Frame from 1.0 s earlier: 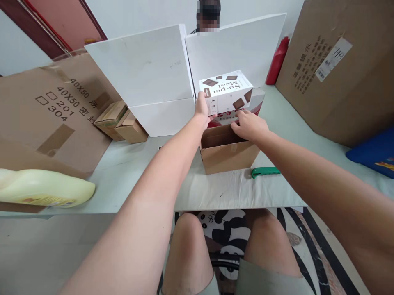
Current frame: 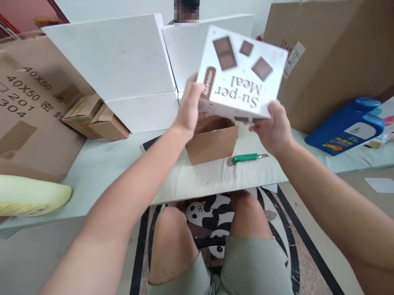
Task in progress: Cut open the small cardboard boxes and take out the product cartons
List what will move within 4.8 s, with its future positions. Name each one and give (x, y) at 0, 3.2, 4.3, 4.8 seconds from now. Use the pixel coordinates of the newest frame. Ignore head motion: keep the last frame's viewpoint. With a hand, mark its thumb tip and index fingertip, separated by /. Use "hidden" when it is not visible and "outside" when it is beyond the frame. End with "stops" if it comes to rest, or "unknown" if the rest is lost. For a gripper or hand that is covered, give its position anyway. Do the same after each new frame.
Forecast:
white Super Meal carton: (241, 75) (219, 103) hidden hidden
open brown cardboard box: (212, 141) (281, 112) (247, 99) (248, 108)
right hand: (267, 102)/(255, 101) (269, 127)/(308, 107) (241, 117)/(249, 99) (189, 121)/(187, 117)

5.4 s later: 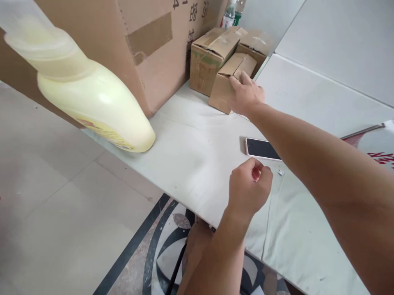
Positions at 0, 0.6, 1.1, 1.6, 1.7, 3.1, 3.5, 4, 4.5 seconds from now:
narrow brown cardboard box: (231, 82) (232, 89) (283, 190) (374, 245) (393, 250) (368, 240) outside outside outside
left hand: (266, 169)/(263, 179) (257, 169)/(252, 184) (246, 166)/(237, 156) (327, 193)/(323, 184) (345, 197)/(332, 186) (392, 247)/(343, 205) outside/(374, 239) outside outside
right hand: (232, 100)/(229, 80) (238, 111)/(235, 86) (313, 242)/(339, 219) (360, 290)/outside (367, 294)/outside outside/(389, 261) outside unknown

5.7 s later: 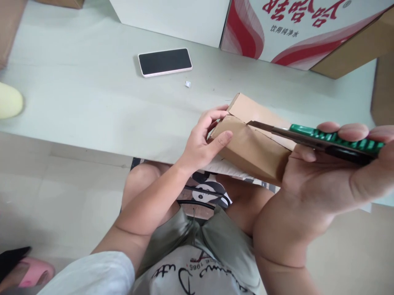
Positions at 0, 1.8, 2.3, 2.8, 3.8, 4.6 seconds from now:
narrow brown cardboard box: (255, 138) (276, 147) (276, 153) (274, 153) (325, 163) (320, 168)
green utility knife: (329, 139) hidden hidden (302, 135) stops
yellow product carton: hidden hidden (262, 145) (262, 145) (262, 145) (246, 141)
left hand: (233, 139)/(231, 118) (234, 134)/(231, 116) (223, 156)/(220, 148) (226, 162)/(232, 141) (354, 127)/(333, 122) (264, 141)/(224, 129)

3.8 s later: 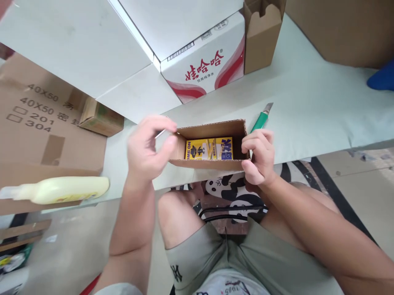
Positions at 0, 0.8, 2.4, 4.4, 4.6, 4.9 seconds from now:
narrow brown cardboard box: (209, 146) (210, 148) (223, 141) (222, 142) stops
yellow product carton: (209, 149) (211, 148) (220, 139) (217, 124) (210, 121) (185, 112)
left hand: (174, 137)/(176, 136) (210, 144)/(192, 149) (217, 132)/(211, 128) (221, 120)/(213, 120) unknown
right hand: (243, 161)/(243, 156) (242, 158)/(243, 156) (240, 158)/(241, 153) (241, 158)/(239, 150) (243, 155)/(243, 147) (247, 150)/(243, 139)

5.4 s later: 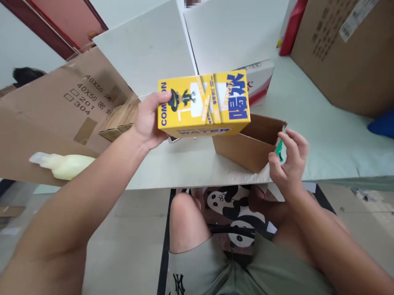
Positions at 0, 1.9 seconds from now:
yellow product carton: (204, 102) (333, 99)
left hand: (178, 97)/(192, 93) (267, 60)/(266, 69)
right hand: (271, 154)/(275, 136) (365, 99)/(351, 101)

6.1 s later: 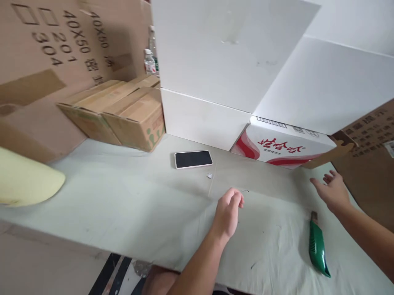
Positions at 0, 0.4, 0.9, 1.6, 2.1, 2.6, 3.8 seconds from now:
taped cardboard box with green print: (137, 117) (137, 117) (137, 119) (134, 133) (212, 209) (257, 243) (250, 218)
left hand: (237, 193)/(241, 203) (200, 190)/(206, 200) (185, 188)/(188, 200) (175, 193)/(175, 209) (101, 191)/(107, 187) (226, 206)/(230, 193) (249, 204)/(245, 199)
right hand: (302, 175)/(318, 168) (207, 161)/(203, 149) (133, 139)/(122, 122) (141, 157)/(131, 150) (262, 251)/(250, 228) outside outside

